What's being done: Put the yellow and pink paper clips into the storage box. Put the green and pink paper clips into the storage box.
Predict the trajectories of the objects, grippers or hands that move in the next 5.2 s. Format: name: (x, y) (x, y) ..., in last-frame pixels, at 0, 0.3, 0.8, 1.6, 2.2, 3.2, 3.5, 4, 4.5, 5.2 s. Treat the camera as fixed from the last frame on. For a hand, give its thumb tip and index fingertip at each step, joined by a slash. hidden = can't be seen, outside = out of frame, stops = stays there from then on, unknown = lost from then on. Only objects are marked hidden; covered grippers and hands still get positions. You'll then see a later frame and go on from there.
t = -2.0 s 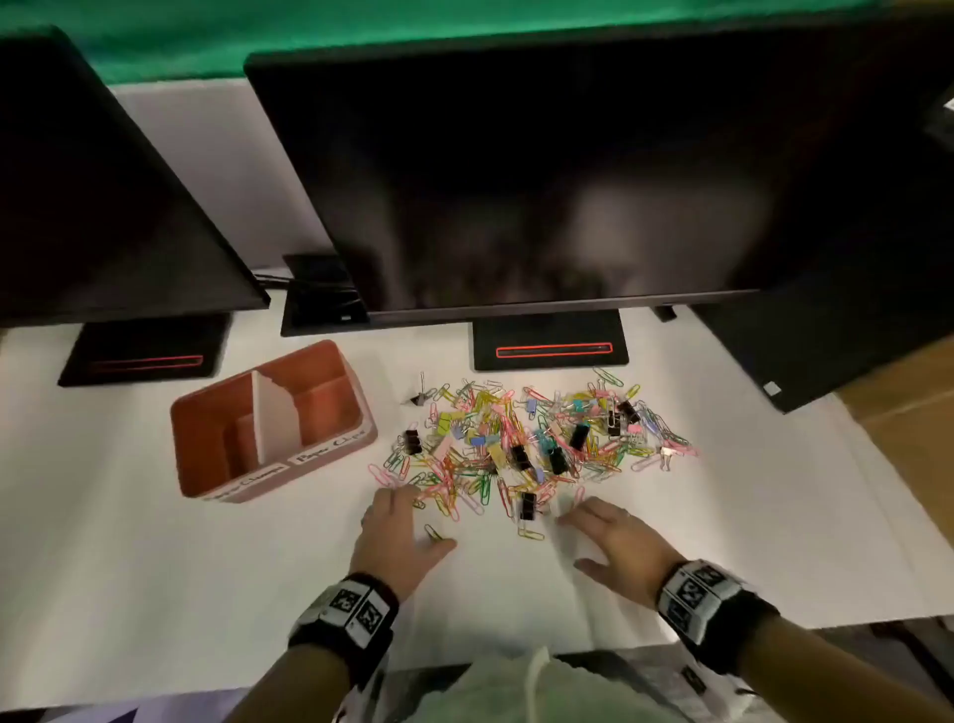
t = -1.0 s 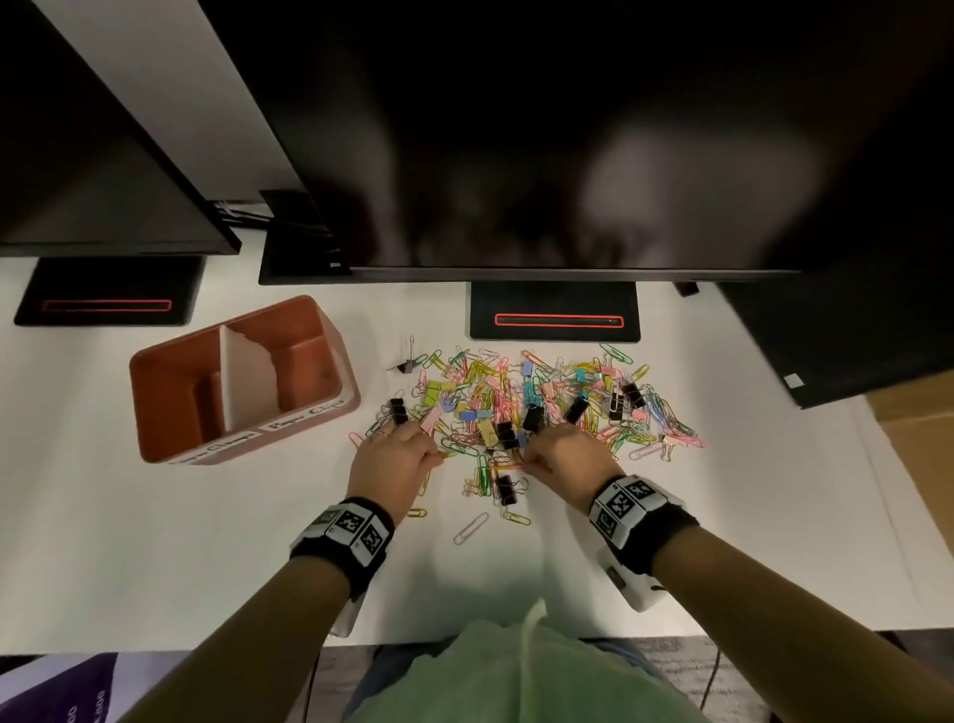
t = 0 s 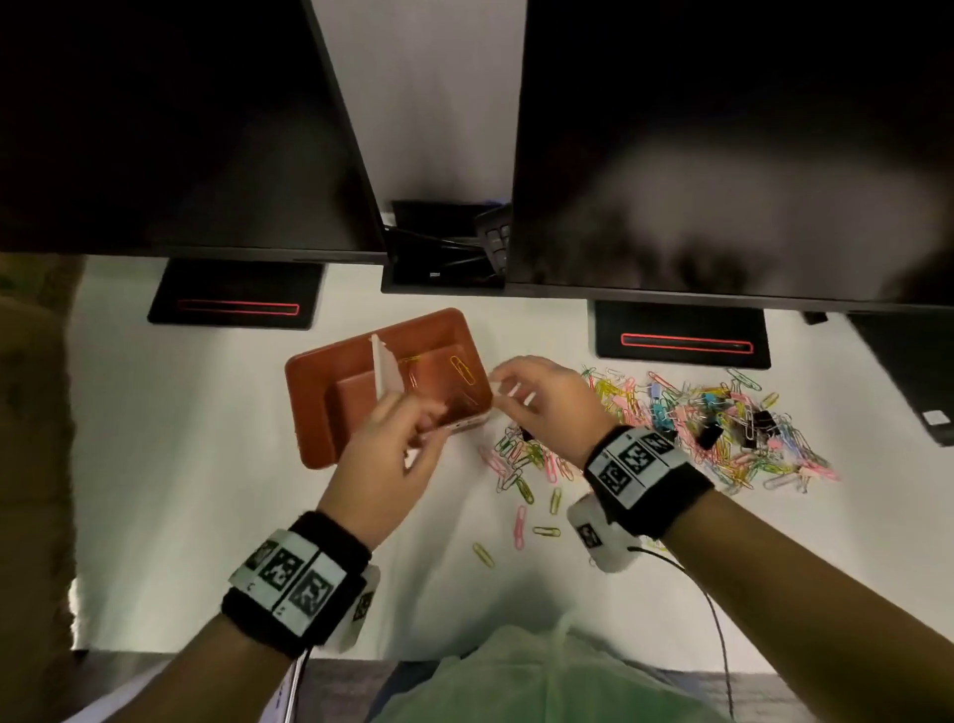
yellow and pink paper clips: (477, 405) (445, 405) (445, 405) (445, 405) (445, 405) (445, 405) (445, 405) (445, 405) (445, 405) hidden
green and pink paper clips: hidden hidden (502, 473) (503, 456) (423, 385) (423, 385) (423, 385) (423, 385) (423, 385) hidden
yellow and pink paper clip bunch: hidden hidden hidden (536, 424) (463, 371) hidden hidden hidden hidden hidden
yellow-green paper clip: (525, 489) (525, 489) (525, 489) (525, 489) (525, 489) (525, 489) (529, 498) (529, 499) (550, 497) (429, 363)
green and pink paper clip bunch: hidden hidden hidden hidden hidden (537, 468) (567, 465) (558, 485) (557, 477) (444, 361)
left hand: (445, 433)/(449, 413) (541, 541)/(499, 441) (509, 481)/(507, 463) (506, 468)/(497, 467) (448, 436)/(448, 407) (513, 517)/(518, 501) (531, 498)/(529, 487) (526, 499)/(530, 486) (541, 498)/(536, 495) (428, 371)/(416, 345)
right hand: (496, 401)/(488, 381) (566, 498)/(538, 455) (547, 462)/(542, 463) (543, 424)/(538, 422) (484, 391)/(471, 375) (549, 465)/(538, 463) (570, 468)/(564, 463) (564, 489)/(560, 485) (570, 472)/(559, 474) (444, 377)/(438, 343)

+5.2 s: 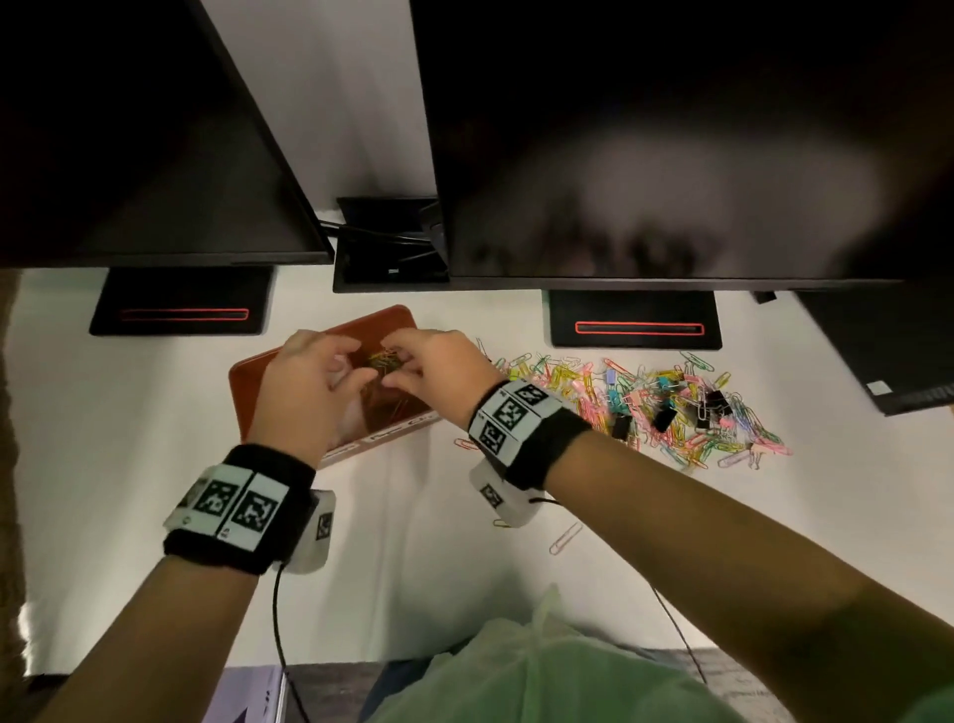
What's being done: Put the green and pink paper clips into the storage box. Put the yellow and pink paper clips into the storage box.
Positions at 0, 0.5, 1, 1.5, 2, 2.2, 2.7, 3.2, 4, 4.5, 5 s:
black binder clip with silver handles: hidden hidden (480, 438) hidden hidden hidden (449, 462) stops
pink and white paper clips: hidden hidden hidden hidden (502, 430) (505, 434) (386, 367) hidden hidden hidden hidden
green and yellow paper clips: hidden hidden (543, 400) (552, 392) (576, 383) (580, 375) (433, 335) hidden hidden hidden hidden
mixed paper clip bunch: hidden hidden hidden hidden hidden hidden hidden hidden (497, 451) (495, 445) (504, 411)
left hand: (371, 372)/(359, 346) (509, 435)/(493, 384) (478, 449)/(476, 434) (480, 475)/(482, 433) (498, 435)/(501, 422) (496, 436)/(501, 430) (391, 381)/(390, 366) (501, 468)/(496, 431) (484, 441)/(491, 439) (488, 451)/(492, 449) (503, 420)/(503, 398)
right hand: (387, 377)/(381, 343) (560, 369)/(540, 349) (556, 396)/(549, 396) (566, 387)/(558, 385) (576, 385)/(569, 376) (580, 377)/(571, 369) (430, 341)/(421, 328) (517, 335)/(509, 327) (535, 377)/(526, 361) (537, 373)/(531, 375) (513, 373)/(502, 372)

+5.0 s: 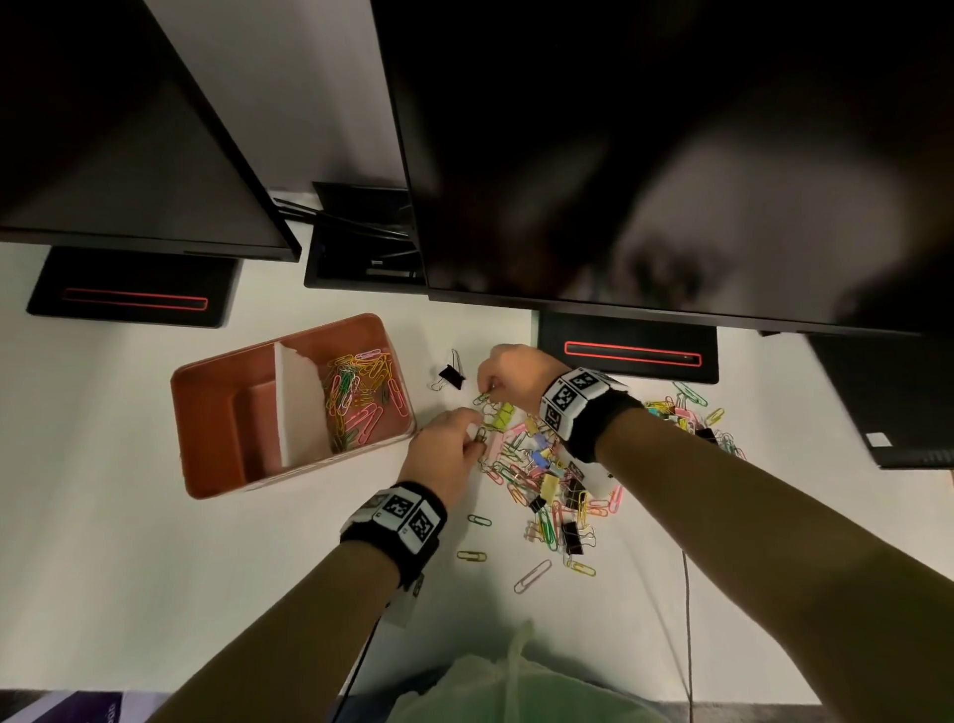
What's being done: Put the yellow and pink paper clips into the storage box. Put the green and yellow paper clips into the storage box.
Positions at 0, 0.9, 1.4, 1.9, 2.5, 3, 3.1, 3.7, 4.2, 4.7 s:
black binder clip with silver handles: (412, 494) (412, 494) (412, 494) (412, 494) (412, 494) (412, 494) (412, 494) (402, 489) (393, 484) (383, 480)
pink binder clip: (493, 447) (493, 447) (493, 447) (493, 447) (493, 447) (493, 447) (493, 447) (495, 434) (472, 387) (472, 387)
mixed paper clip bunch: (480, 432) (475, 442) (496, 432) (483, 442) (349, 381) hidden hidden hidden hidden hidden
left hand: (478, 443)/(480, 418) (471, 447)/(474, 448) (489, 433)/(498, 426) (475, 441)/(478, 442) (350, 394)/(348, 388) (384, 464)/(380, 421) (424, 506)/(429, 463) (396, 500)/(410, 476) (420, 502)/(444, 474) (457, 491)/(459, 491)
right hand: (493, 393)/(481, 390) (530, 447)/(518, 441) (531, 437)/(513, 435) (534, 443)/(517, 444) (466, 400)/(462, 402) (436, 385)/(431, 373) (497, 396)/(487, 388) (485, 448)/(487, 433) (496, 496)/(504, 439) (516, 466)/(513, 459)

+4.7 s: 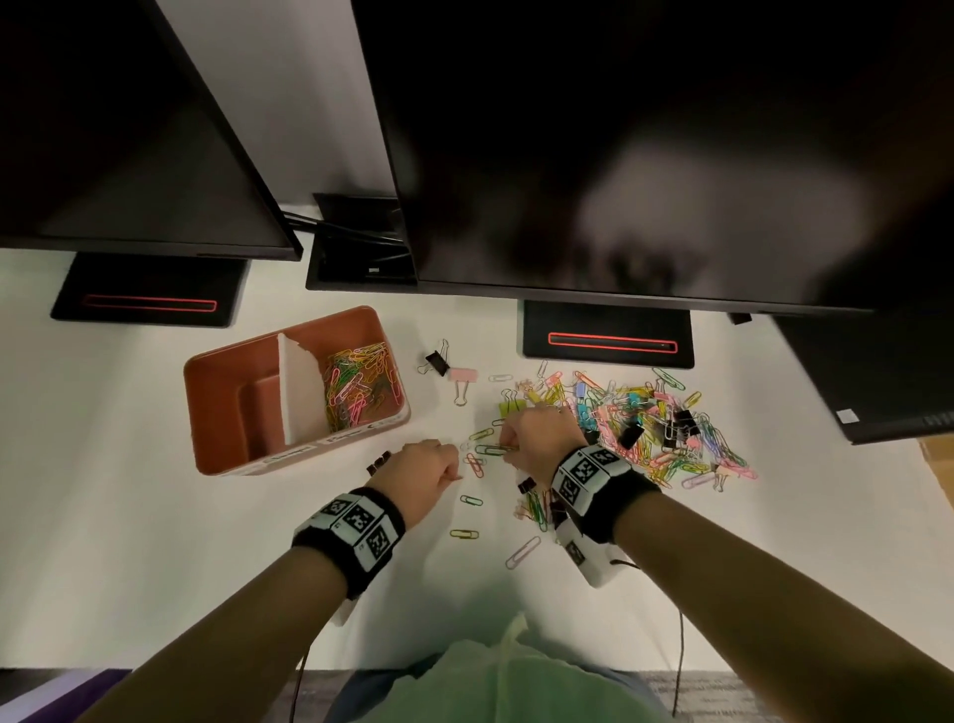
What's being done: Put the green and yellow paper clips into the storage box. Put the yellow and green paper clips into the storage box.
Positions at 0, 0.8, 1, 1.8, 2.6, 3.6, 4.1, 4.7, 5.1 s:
green paper clip: (489, 450) (494, 426) (489, 426) (482, 429) hidden hidden hidden hidden hidden
orange-pink paper clip: (475, 465) (469, 445) (463, 452) (459, 437) hidden hidden hidden hidden hidden
large pale pink paper clip: (522, 552) (522, 552) (522, 552) (522, 552) (522, 552) (522, 552) (530, 547) (514, 503) (506, 505)
left hand: (449, 472)/(451, 473) (463, 446)/(469, 438) (456, 450)/(461, 446) (453, 439)/(461, 434) (460, 501)/(466, 452) (472, 494)/(472, 494) (534, 561)/(526, 543) (502, 506)/(504, 503) (502, 504)/(511, 465)
right hand: (504, 448)/(502, 442) (512, 419)/(501, 412) (510, 418)/(499, 419) (503, 422)/(499, 426) (506, 453)/(500, 427) (568, 488)/(539, 481) (562, 465)/(553, 462) (560, 473)/(549, 471) (565, 495)/(550, 497)

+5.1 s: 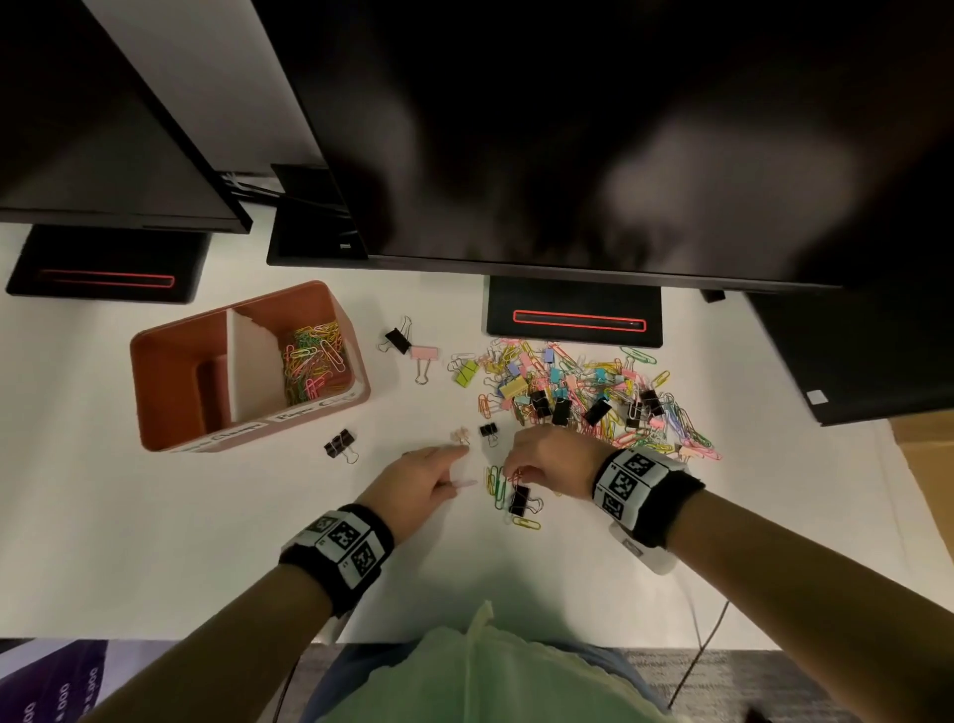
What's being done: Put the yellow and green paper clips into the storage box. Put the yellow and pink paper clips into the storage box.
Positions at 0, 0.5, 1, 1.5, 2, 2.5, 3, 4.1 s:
large pale pink paper clip: (464, 483) (497, 468) (482, 467) (474, 471) (469, 463) (375, 406) (269, 340) hidden
left hand: (458, 483)/(470, 444) (490, 479)/(497, 458) (471, 471)/(471, 459) (462, 471)/(463, 468) (463, 462)/(457, 472) (440, 456)/(444, 451) (264, 354)/(266, 329) (452, 389)/(460, 378)
right hand: (521, 473)/(508, 475) (525, 463)/(518, 463) (506, 452)/(493, 438) (491, 398)/(479, 397) (488, 407)/(483, 407) (465, 364)/(462, 358) (283, 355)/(289, 333) (500, 370)/(486, 352)

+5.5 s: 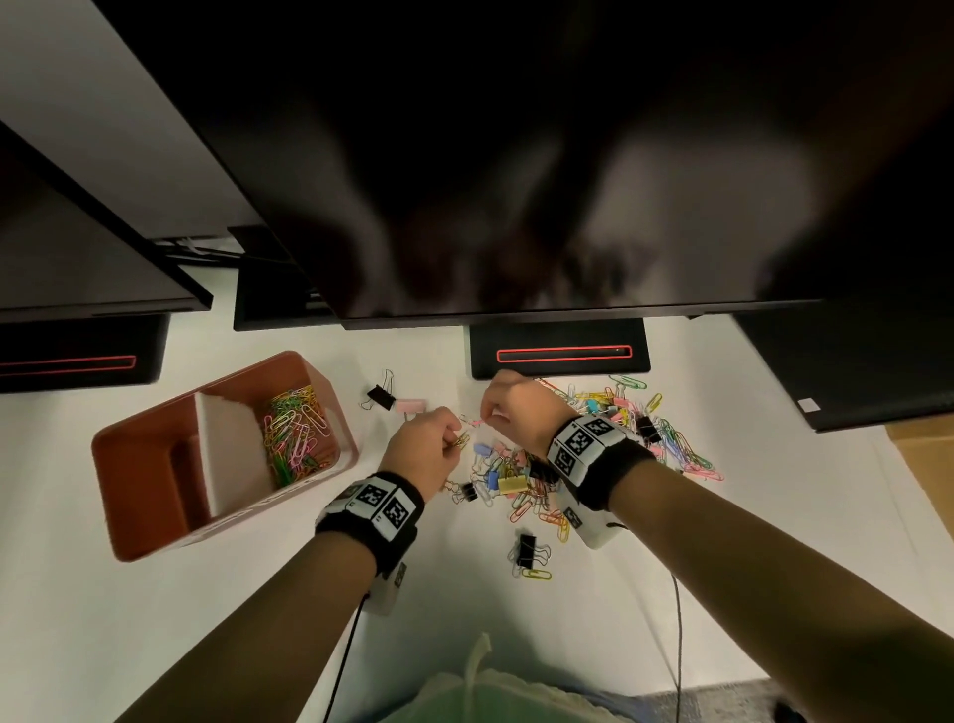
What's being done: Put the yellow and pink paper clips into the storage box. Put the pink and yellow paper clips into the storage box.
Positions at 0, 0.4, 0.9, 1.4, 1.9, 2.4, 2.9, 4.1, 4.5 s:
yellow paper clip bunch: (458, 440) (453, 443) (455, 456) (447, 450) (411, 443) (334, 413) (236, 426) hidden hidden
pink paper clips: (474, 422) (463, 433) (476, 438) (467, 416) (444, 426) (435, 446) (257, 419) hidden hidden
left hand: (454, 445)/(458, 434) (444, 444)/(455, 436) (450, 454)/(452, 445) (437, 452)/(447, 443) (402, 445)/(407, 433) (326, 416)/(331, 406) (226, 437)/(236, 406) (508, 487)/(508, 444) (478, 468)/(474, 460)
right hand: (490, 414)/(484, 415) (474, 424)/(465, 426) (491, 427)/(485, 433) (483, 411)/(465, 401) (438, 423)/(459, 415) (450, 439)/(445, 434) (253, 432)/(251, 404) (554, 405)/(532, 397) (536, 432)/(515, 416)

